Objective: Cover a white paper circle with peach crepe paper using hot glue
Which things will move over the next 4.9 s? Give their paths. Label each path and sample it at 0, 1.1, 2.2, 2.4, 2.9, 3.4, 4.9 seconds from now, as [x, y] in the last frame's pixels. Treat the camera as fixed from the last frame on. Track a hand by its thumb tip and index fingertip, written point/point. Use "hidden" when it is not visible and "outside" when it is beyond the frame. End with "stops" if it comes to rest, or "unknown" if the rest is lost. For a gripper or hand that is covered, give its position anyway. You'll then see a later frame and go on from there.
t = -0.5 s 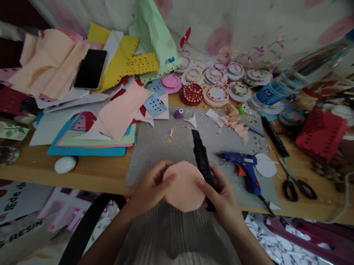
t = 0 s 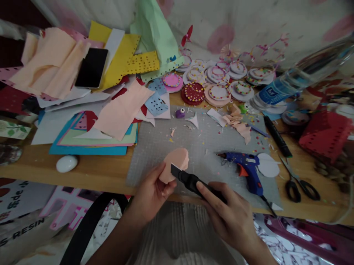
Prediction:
peach crepe-covered paper circle: [174, 165] [161, 158] [164, 179] [165, 181] [173, 170] [173, 166] [181, 167]
black utility knife: [200, 186] [213, 190] [234, 189] [246, 192] [297, 182] [296, 180] [297, 186]
left hand: [168, 163]/[169, 168] [158, 157]/[158, 164] [169, 164]/[161, 162] [170, 165]/[161, 166] [175, 163]/[167, 160] [172, 178]/[181, 169] [166, 171]/[173, 165]
right hand: [208, 199]/[200, 185] [219, 197]/[212, 183] [235, 190]/[226, 171] [250, 196]/[232, 178] [293, 188]/[298, 175] [299, 175]/[295, 166] [197, 167]/[190, 168]

